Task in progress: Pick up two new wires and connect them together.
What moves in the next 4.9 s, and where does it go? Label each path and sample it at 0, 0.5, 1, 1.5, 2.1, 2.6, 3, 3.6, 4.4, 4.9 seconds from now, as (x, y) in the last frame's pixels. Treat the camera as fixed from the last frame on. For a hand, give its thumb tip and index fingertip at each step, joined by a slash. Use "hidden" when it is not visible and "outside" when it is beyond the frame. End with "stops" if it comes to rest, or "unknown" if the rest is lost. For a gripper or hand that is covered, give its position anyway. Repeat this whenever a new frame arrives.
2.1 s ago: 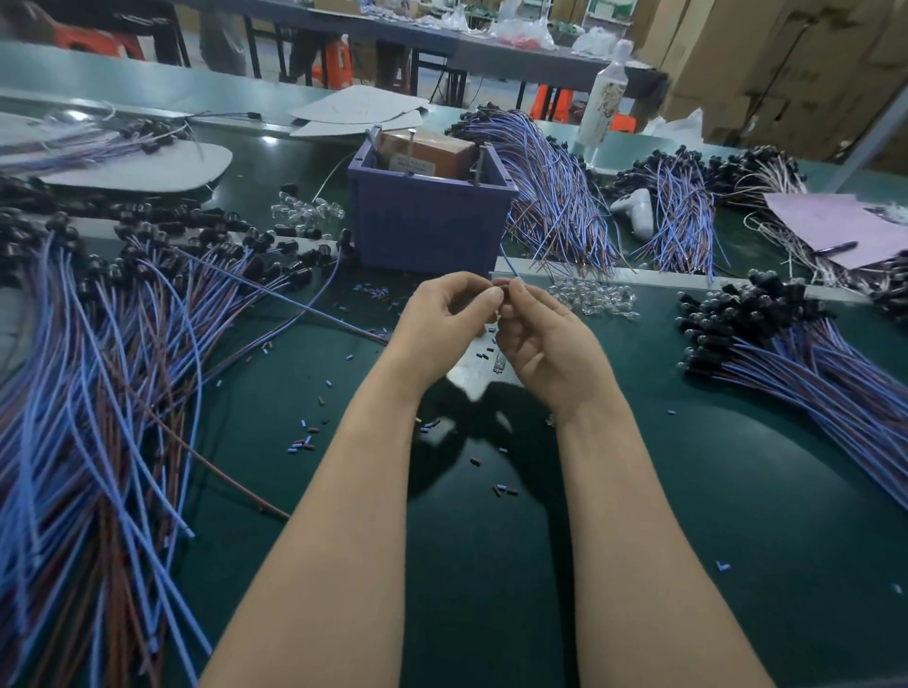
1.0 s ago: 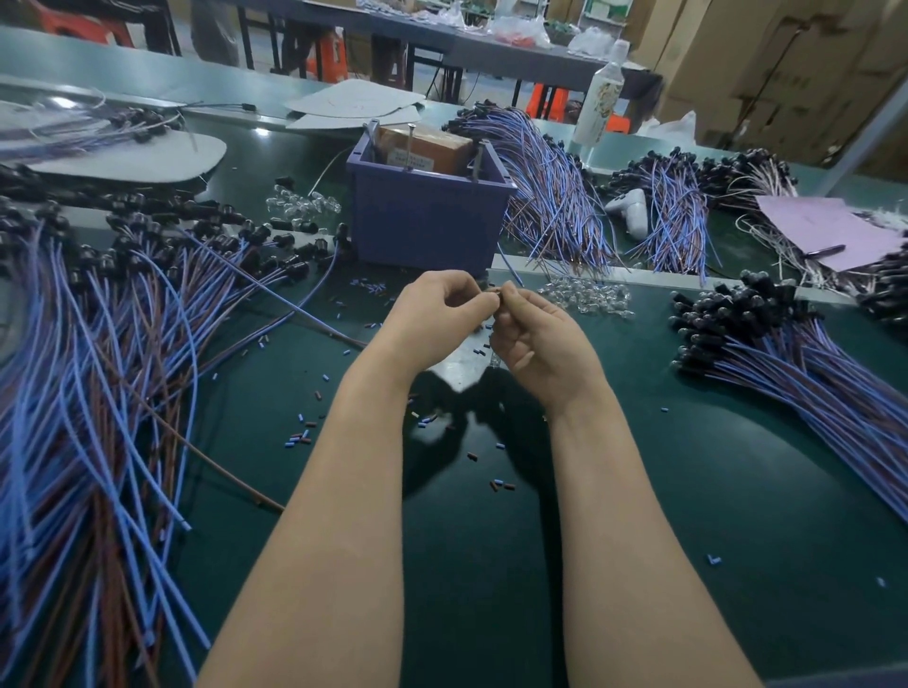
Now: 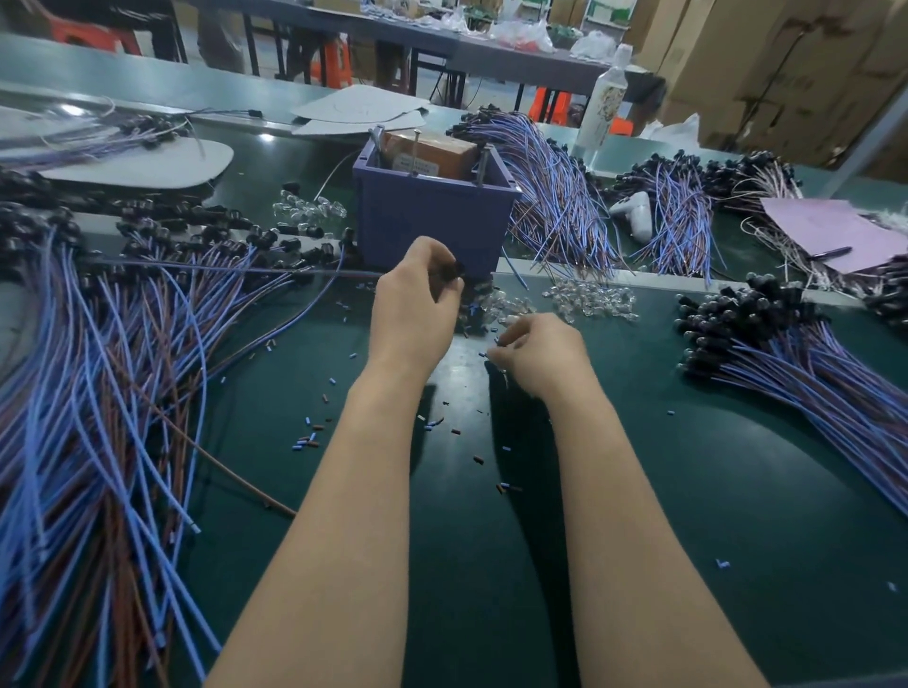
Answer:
blue and brown wire pair with black lamp socket: (295, 271) (303, 271) (316, 277) (324, 286) (333, 340) (333, 365) (335, 352) (474, 259) (481, 307) (488, 330)
left hand: (455, 279)/(455, 266) (463, 304)/(462, 288) (469, 304)/(464, 296) (474, 314)/(467, 306) (491, 323)/(492, 316) (485, 317)/(481, 315) (506, 302)/(505, 291) (383, 237)/(396, 234) (479, 286)/(482, 291) (441, 278)/(451, 278)
right hand: (490, 346)/(499, 343) (500, 289)/(501, 280) (487, 289)/(487, 297) (496, 291)/(497, 302) (497, 301)/(495, 308) (492, 303)/(486, 307) (511, 294)/(515, 292) (656, 329)/(658, 310) (482, 300)/(478, 305) (511, 306)/(521, 268)

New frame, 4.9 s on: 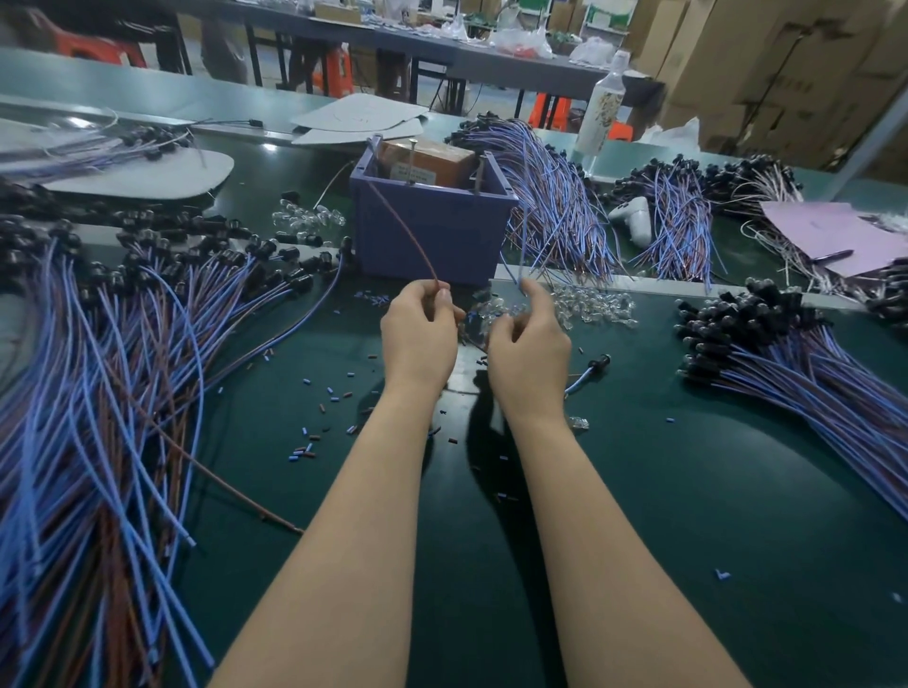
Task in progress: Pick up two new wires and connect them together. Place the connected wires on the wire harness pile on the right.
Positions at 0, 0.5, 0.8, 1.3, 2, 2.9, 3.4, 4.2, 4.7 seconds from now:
blue and brown wire pair with black lamp socket: (485, 338) (477, 327) (477, 328) (478, 328) (478, 328) (476, 327) (476, 318) outside outside
left hand: (438, 286)/(448, 286) (454, 298)/(466, 291) (454, 302)/(468, 299) (457, 306)/(470, 311) (457, 303)/(466, 307) (459, 309)/(475, 308) (472, 280)/(478, 291) (855, 343)/(880, 367) (788, 335)/(800, 361)
right hand: (508, 314)/(518, 276) (477, 326)/(478, 305) (474, 327)/(474, 311) (474, 325)/(471, 315) (474, 326)/(472, 314) (474, 326)/(468, 314) (480, 316)/(464, 298) outside/(903, 401) (845, 399)/(838, 380)

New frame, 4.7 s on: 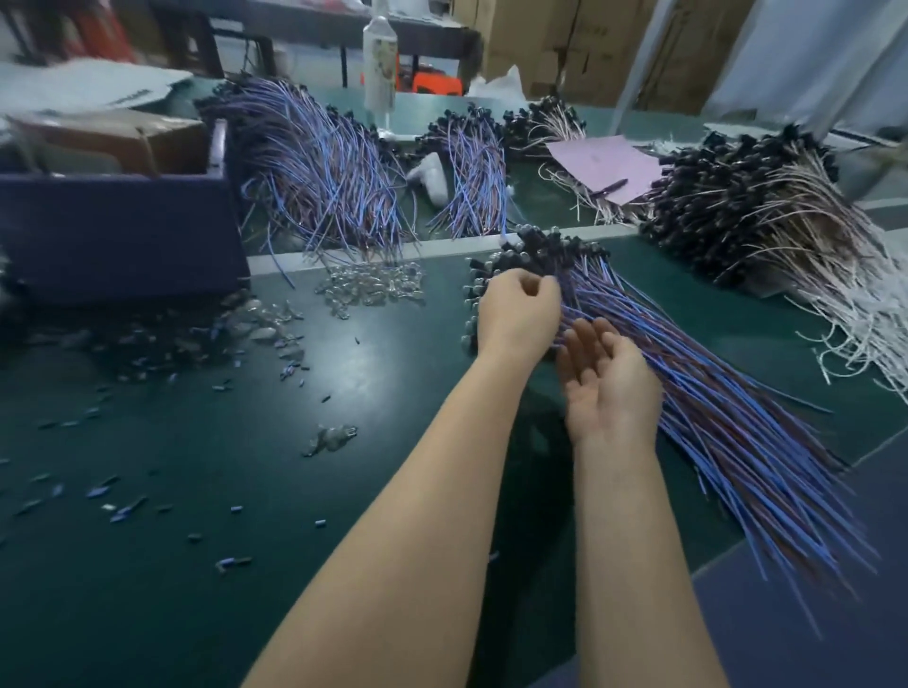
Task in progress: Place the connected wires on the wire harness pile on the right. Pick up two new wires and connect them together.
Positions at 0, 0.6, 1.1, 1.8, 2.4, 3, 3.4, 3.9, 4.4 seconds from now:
blue and brown wire pair with black lamp socket: hidden hidden outside (225, 293) (275, 283) (332, 292) (396, 306) (313, 329) (156, 323)
left hand: (544, 283)/(555, 307) outside outside (228, 300)/(253, 320) (175, 317)/(199, 317) (158, 316)/(171, 332) (91, 302)/(123, 319) (216, 304)/(235, 306) (47, 301)/(69, 308)
right hand: (598, 336)/(588, 319) outside outside (248, 284)/(232, 299) (252, 282)/(238, 292) (308, 274)/(289, 286) (354, 280)/(335, 290) (240, 298)/(219, 303) (182, 315)/(187, 300)

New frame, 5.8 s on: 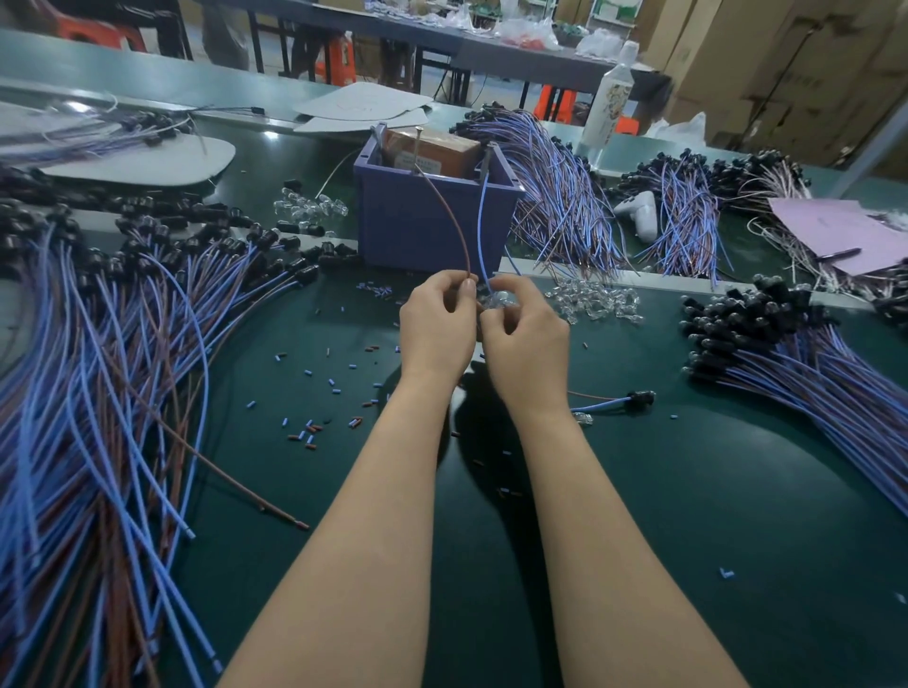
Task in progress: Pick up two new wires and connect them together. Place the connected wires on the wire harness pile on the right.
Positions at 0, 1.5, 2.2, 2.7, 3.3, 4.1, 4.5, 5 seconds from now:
blue and brown wire pair with black lamp socket: (487, 323) (486, 327) (764, 215) outside outside hidden hidden hidden
blue and brown wire pair with black lamp socket: (211, 348) (211, 348) (211, 348) hidden hidden hidden hidden (448, 239)
left hand: (465, 280)/(474, 278) (469, 284)/(478, 286) (753, 160)/(742, 184) (845, 338)/(875, 359) (748, 304)/(748, 331) (179, 213)/(170, 188) (192, 220)/(182, 194) (429, 239)/(442, 268)
right hand: (494, 307)/(485, 282) (489, 310)/(476, 287) (694, 231)/(677, 280) outside/(901, 391) (795, 360)/(802, 344) unknown

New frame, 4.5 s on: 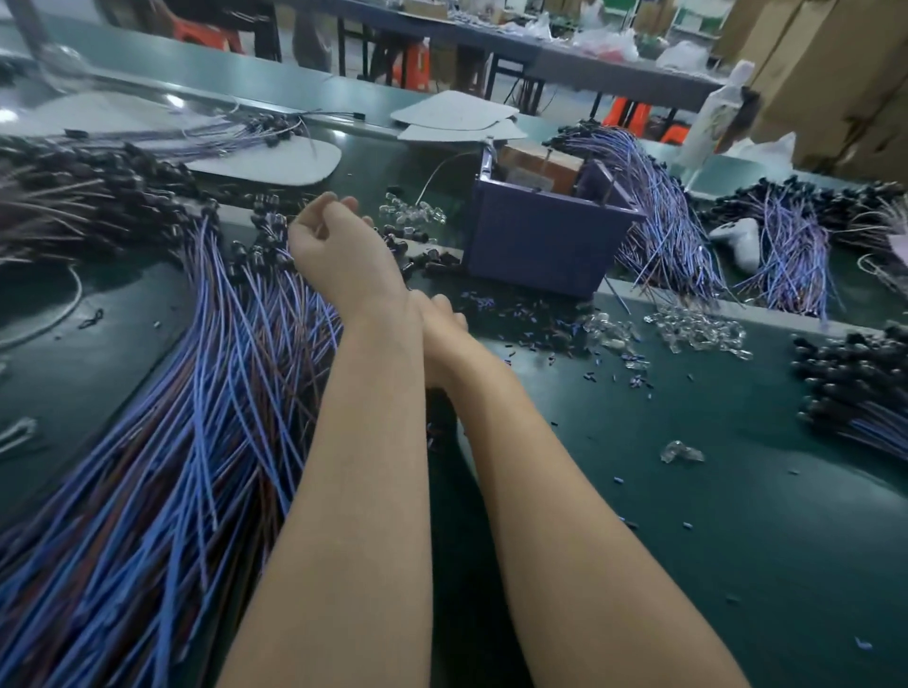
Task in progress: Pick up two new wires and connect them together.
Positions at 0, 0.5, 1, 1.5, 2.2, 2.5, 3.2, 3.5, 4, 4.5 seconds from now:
blue and brown wire pair with black lamp socket: hidden (575, 259) (642, 329) (726, 371) (725, 406) (633, 366) (603, 370) stops
left hand: (344, 224)/(340, 200) (555, 257)/(562, 286) (619, 320)/(617, 331) (586, 302)/(587, 308) (623, 306)/(629, 307) (552, 268)/(559, 273) (552, 291)/(562, 295) (551, 293)/(560, 296) (561, 288)/(568, 293) (556, 287)/(568, 291)
right hand: (383, 339)/(375, 319) (607, 244)/(600, 244) (658, 310)/(644, 315) (632, 313)/(616, 317) (638, 306)/(617, 306) (603, 333)/(597, 333) (613, 321)/(606, 308) (605, 322)/(597, 308) (617, 324)/(611, 312) (612, 323)/(604, 311)

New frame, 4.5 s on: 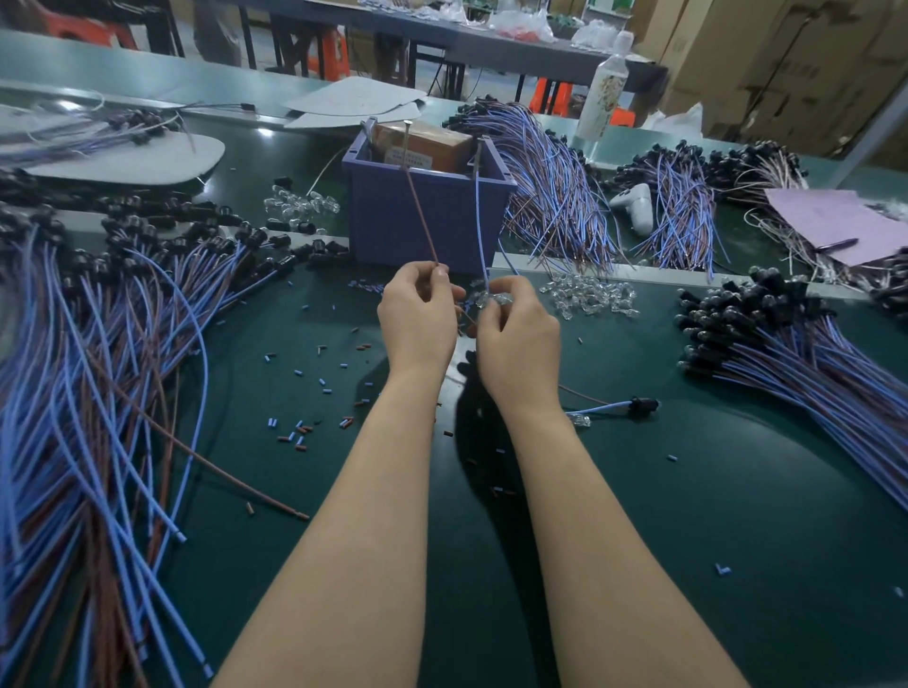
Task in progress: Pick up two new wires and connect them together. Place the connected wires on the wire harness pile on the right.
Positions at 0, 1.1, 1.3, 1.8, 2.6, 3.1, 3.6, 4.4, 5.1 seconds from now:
blue and brown wire pair with black lamp socket: (487, 340) (485, 338) (485, 339) (484, 339) (484, 339) (484, 341) (483, 340) (479, 336) (356, 330)
left hand: (435, 266)/(447, 270) (443, 268)/(453, 272) (444, 267)/(454, 272) (444, 269)/(456, 273) (446, 269)/(456, 274) (446, 271)/(454, 277) (445, 270)/(453, 277) (455, 256)/(465, 262) (460, 260)/(456, 244)
right hand: (492, 298)/(486, 286) (484, 301)/(475, 287) (486, 300)/(474, 286) (483, 301)/(470, 288) (481, 299)/(470, 286) (481, 300)/(470, 286) (481, 302)/(470, 286) (468, 298)/(454, 277) (489, 348)/(481, 336)

